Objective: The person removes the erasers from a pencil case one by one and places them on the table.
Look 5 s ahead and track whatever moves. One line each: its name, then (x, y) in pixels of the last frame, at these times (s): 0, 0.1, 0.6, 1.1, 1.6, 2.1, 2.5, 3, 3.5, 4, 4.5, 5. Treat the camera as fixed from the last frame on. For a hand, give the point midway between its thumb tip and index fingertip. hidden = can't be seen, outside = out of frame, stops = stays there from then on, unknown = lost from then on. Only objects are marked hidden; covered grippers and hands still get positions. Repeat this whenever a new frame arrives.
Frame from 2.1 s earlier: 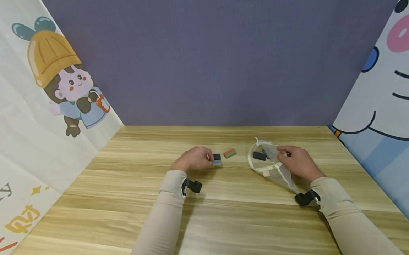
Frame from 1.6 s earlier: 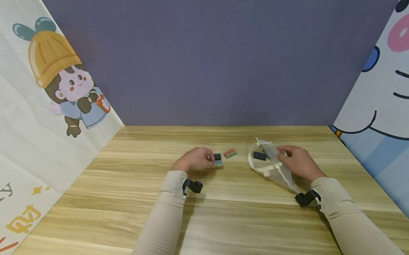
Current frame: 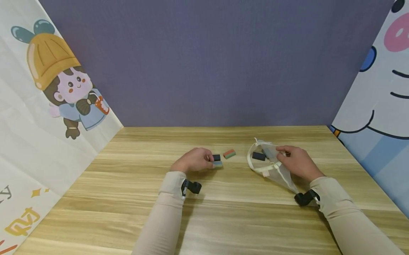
left hand: (216, 166) (215, 166) (216, 161) (220, 160) (221, 160) (224, 160) (230, 161) (237, 161) (249, 162) (255, 161) (259, 162) (260, 163)

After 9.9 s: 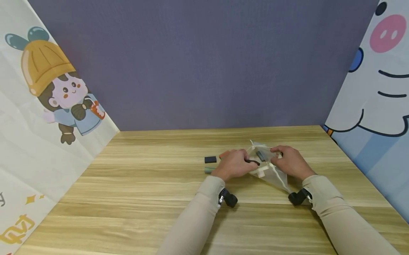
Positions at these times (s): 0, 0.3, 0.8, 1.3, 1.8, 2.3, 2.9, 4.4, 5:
black eraser: (253, 162) (252, 163) (251, 165) (247, 164) (240, 165) (236, 167) (225, 167) (218, 172) (214, 174)
left hand: (251, 166) (252, 166) (251, 169) (248, 167) (240, 168) (236, 169) (225, 167) (217, 172) (214, 174)

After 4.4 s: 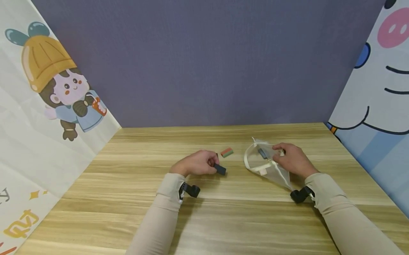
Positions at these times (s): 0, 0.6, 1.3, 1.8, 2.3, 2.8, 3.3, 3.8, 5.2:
black eraser: (220, 169) (216, 171) (216, 173) (214, 173) stops
left hand: (219, 170) (216, 172) (216, 170) (214, 166) (215, 161) (222, 160) (224, 161) (231, 163) (252, 158)

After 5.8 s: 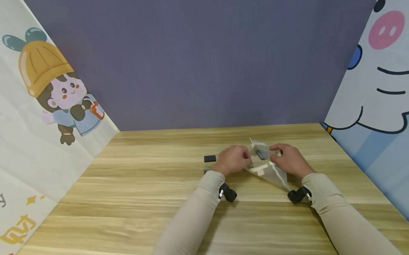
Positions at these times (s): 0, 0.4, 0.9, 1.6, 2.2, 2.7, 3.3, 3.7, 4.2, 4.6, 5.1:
left hand: (253, 161) (258, 163) (263, 158) (266, 157) (266, 155) (265, 156) (263, 160) stops

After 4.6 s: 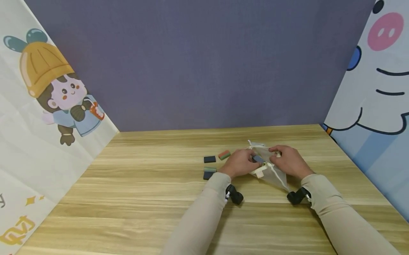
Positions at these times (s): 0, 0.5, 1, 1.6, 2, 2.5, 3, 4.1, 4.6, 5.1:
blue-gray eraser: (258, 159) (257, 158) (256, 158) (255, 158) (256, 159) (255, 160) (251, 159) (238, 162) (234, 163) (230, 162)
left hand: (262, 163) (262, 161) (261, 159) (259, 160) (260, 162) (259, 162) (255, 159) (240, 164) (237, 164) (233, 164)

